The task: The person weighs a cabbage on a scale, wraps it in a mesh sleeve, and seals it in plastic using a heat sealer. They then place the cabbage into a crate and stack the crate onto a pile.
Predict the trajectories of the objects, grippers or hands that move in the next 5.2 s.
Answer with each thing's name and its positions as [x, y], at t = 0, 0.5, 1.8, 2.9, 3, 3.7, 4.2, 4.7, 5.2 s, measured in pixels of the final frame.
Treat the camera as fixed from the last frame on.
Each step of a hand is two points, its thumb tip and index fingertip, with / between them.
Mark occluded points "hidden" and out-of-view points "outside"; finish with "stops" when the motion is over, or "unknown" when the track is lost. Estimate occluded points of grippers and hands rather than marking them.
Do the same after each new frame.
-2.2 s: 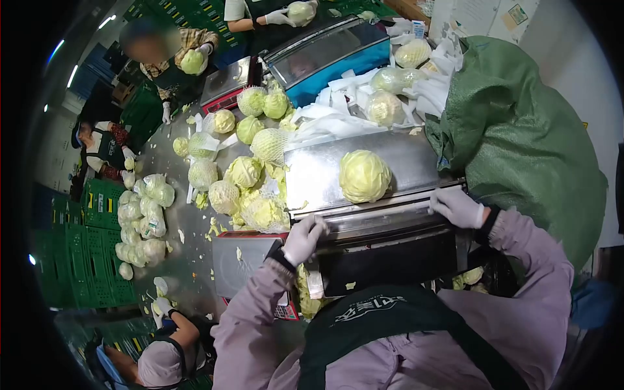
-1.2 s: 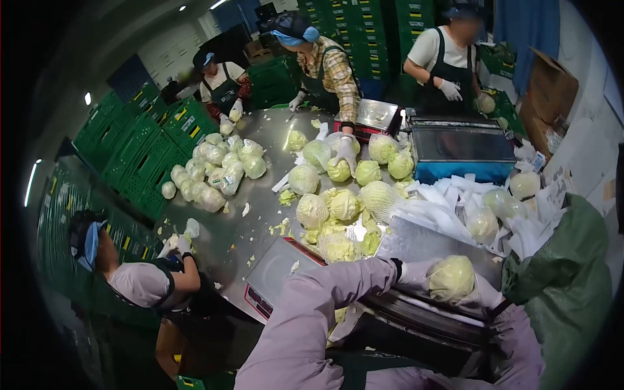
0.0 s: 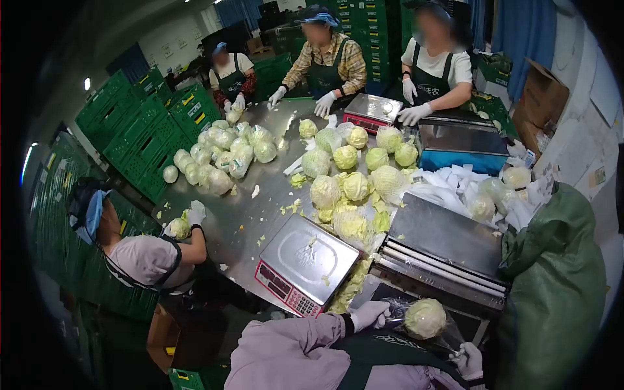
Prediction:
pale yellow-green cabbage: [425, 319] [428, 340] [255, 278] [291, 248] [291, 248] [384, 335] outside outside hidden
clear plastic film sheet: [425, 322] [428, 340] [254, 278] [291, 248] [291, 248] [384, 335] outside outside hidden
left hand: [390, 307]/[389, 318] [414, 330]/[420, 325] [252, 280]/[244, 269] [302, 272]/[269, 251] [297, 269]/[263, 249] [368, 347]/[395, 304] outside/[452, 380] [441, 383]/[446, 375] [385, 321]/[386, 305]
right hand: [459, 347]/[456, 352] [430, 354]/[431, 345] [328, 240]/[328, 234] [324, 298]/[324, 295] [324, 302]/[325, 299] [369, 355]/[408, 322] outside outside [449, 374]/[447, 373]

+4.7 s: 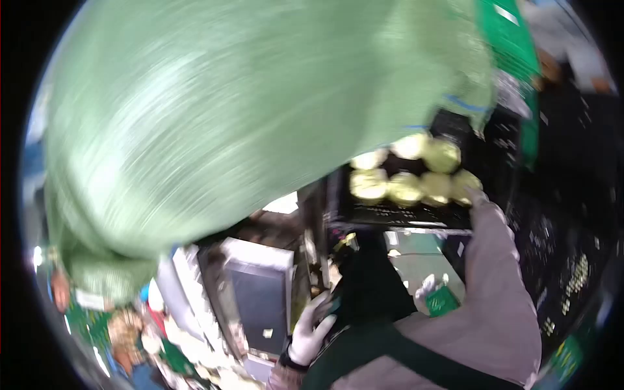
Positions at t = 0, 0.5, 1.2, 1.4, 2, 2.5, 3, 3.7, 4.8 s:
light green cabbage: [156, 299] [156, 299] [156, 299] [156, 299] [152, 298] [153, 327] [224, 371] [260, 379] outside
small green cabbage: [177, 324] [177, 324] [177, 324] [177, 324] [177, 324] [177, 324] [177, 324] [178, 327] outside
left hand: [333, 320]/[324, 297] [266, 385]/[256, 376] [195, 357]/[196, 357] [179, 336]/[178, 342] [152, 307]/[144, 313] [152, 345]/[149, 333] [221, 384]/[214, 376] [257, 387]/[256, 385] outside
right hand: [461, 183]/[466, 184] [324, 287]/[323, 290] outside outside [180, 373]/[177, 365] [172, 365]/[165, 356] [204, 378]/[204, 365] [184, 331]/[168, 323] outside/[237, 389]

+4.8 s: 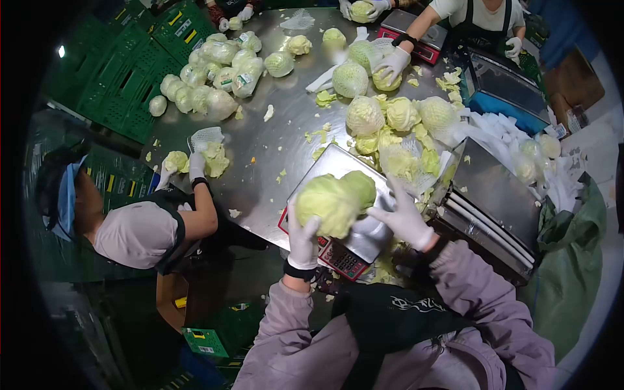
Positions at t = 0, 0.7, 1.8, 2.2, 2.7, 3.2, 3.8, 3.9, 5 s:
light green cabbage: [327, 206] [331, 191] stops
small green cabbage: [357, 190] [370, 224] stops
white foam mesh sleeve: hidden hidden [468, 180] [423, 222] [412, 266] [515, 256] [393, 300] [387, 297] [376, 227]
left hand: [318, 217]/[307, 192] [341, 203]/[313, 183] [458, 272]/[455, 241] [457, 298]/[450, 297] [430, 279]/[426, 287] [427, 258]/[431, 242] [436, 286]/[436, 279] [435, 284]/[436, 276] [345, 241]/[347, 233]
right hand: [372, 209]/[389, 175] [367, 247]/[388, 204] [502, 242]/[496, 217] [456, 291]/[460, 270] [432, 271]/[426, 265] [475, 238]/[466, 225] [440, 267]/[438, 260] [439, 267]/[437, 259] [406, 223]/[406, 213]

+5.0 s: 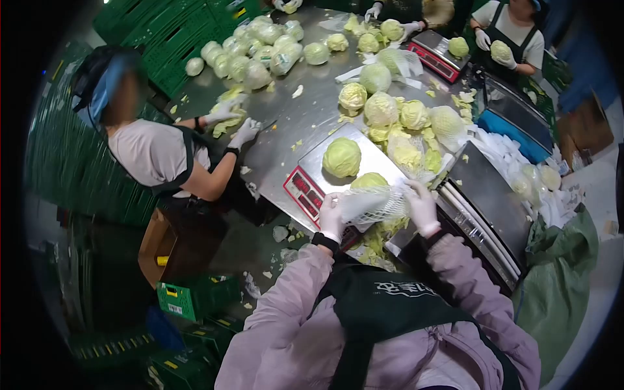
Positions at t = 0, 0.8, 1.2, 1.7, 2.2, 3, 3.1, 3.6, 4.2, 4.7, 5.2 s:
light green cabbage: [341, 158] [341, 158] [341, 158] [341, 158] [341, 158] [341, 158] [341, 158] [341, 158] [341, 158] [341, 158] [307, 184]
small green cabbage: [370, 190] [384, 237] [372, 194] [376, 188] [368, 183] stops
white foam mesh sleeve: [373, 205] [379, 241] [372, 193] [377, 189] [367, 184] stops
white foam mesh sleeve: hidden hidden hidden [492, 151] hidden hidden hidden [487, 256] [425, 216] [337, 167] [282, 199]
left hand: [343, 203]/[347, 196] [371, 197]/[383, 195] [386, 186]/[379, 162] [386, 183]/[391, 165] [502, 263]/[512, 253] [460, 347]/[466, 328] [460, 351]/[466, 332] [445, 214]/[442, 200] [368, 202]/[377, 208] [320, 168]/[321, 168] [340, 192]/[338, 171]
right hand: [402, 193]/[404, 186] [410, 215]/[391, 217] [390, 190]/[387, 184] [494, 163]/[493, 161] [483, 153]/[484, 147] [541, 146]/[540, 134] [545, 149]/[542, 137] [493, 191]/[486, 185] [411, 218]/[394, 222] [357, 151]/[364, 141] [310, 179]/[312, 171]

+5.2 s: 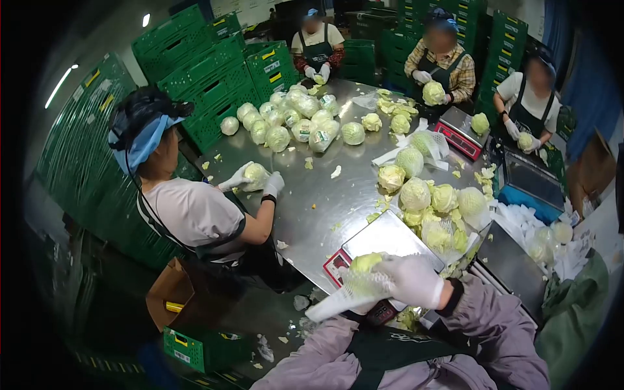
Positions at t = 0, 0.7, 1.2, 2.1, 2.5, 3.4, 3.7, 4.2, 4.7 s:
light green cabbage: [369, 276] [453, 317] [535, 307] [534, 280] [527, 283] [528, 283] stops
small green cabbage: [408, 268] [408, 268] [403, 257] [535, 255] [536, 255] [537, 255] [537, 255] [537, 255] [542, 252]
white foam mesh sleeve: [407, 268] [407, 268] [404, 257] [536, 256] [537, 256] [538, 256] [538, 256] [538, 256] [543, 252]
white foam mesh sleeve: [353, 292] [458, 321] [538, 305] [534, 278] stops
clear plastic film sheet: hidden hidden hidden hidden hidden [518, 304] [534, 306] [527, 268] [534, 267]
left hand: [393, 280]/[392, 262] [456, 277]/[465, 274] [413, 263]/[408, 244] [541, 251]/[540, 239] [542, 249]/[540, 239] [494, 287]/[502, 292] [514, 291]/[511, 290] [515, 253]/[523, 248] [536, 264]/[537, 253]
right hand: [381, 277]/[380, 268] [491, 293]/[453, 285] [555, 310]/[542, 294] [543, 275]/[535, 278] [539, 278]/[527, 288] [532, 323]/[529, 321] [546, 326]/[544, 330] [543, 273]/[549, 254] [532, 285]/[542, 265]

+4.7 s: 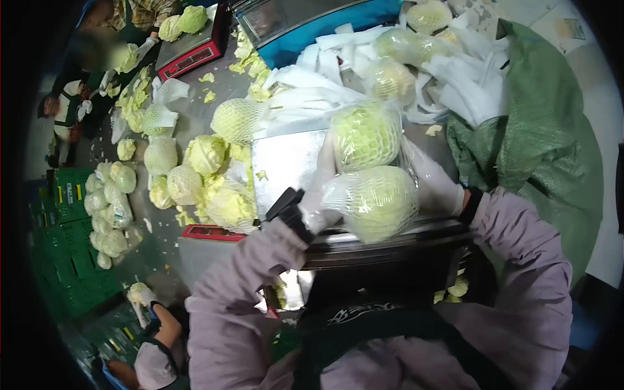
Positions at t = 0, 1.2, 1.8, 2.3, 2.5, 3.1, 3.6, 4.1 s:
light green cabbage: [380, 203] [370, 186] [362, 333] [332, 355] [326, 358] [356, 329] [323, 387] [330, 379]
small green cabbage: [366, 136] [358, 121] [351, 314] [318, 340] [328, 332] [360, 290] outside outside
white foam mesh sleeve: [367, 136] [360, 123] [351, 315] [320, 343] [330, 334] [360, 290] outside outside
white foam mesh sleeve: [375, 202] [369, 185] [362, 333] [332, 355] [324, 358] [356, 329] [323, 387] [329, 379]
clear plastic film sheet: [371, 174] [364, 161] [361, 315] [341, 346] [338, 343] [359, 309] outside [352, 382]
left hand: [355, 187]/[356, 146] [318, 115]/[364, 123] [326, 349]/[339, 340] [274, 343]/[291, 346] [248, 335]/[268, 346] [334, 316]/[347, 319] [351, 375]/[376, 354] [359, 389]/[375, 369]
right hand: [398, 193]/[393, 145] [383, 154]/[380, 106] [407, 349]/[388, 337] [431, 344]/[419, 344] [450, 313]/[440, 319] [395, 304]/[392, 307] outside [339, 340]/[345, 336]

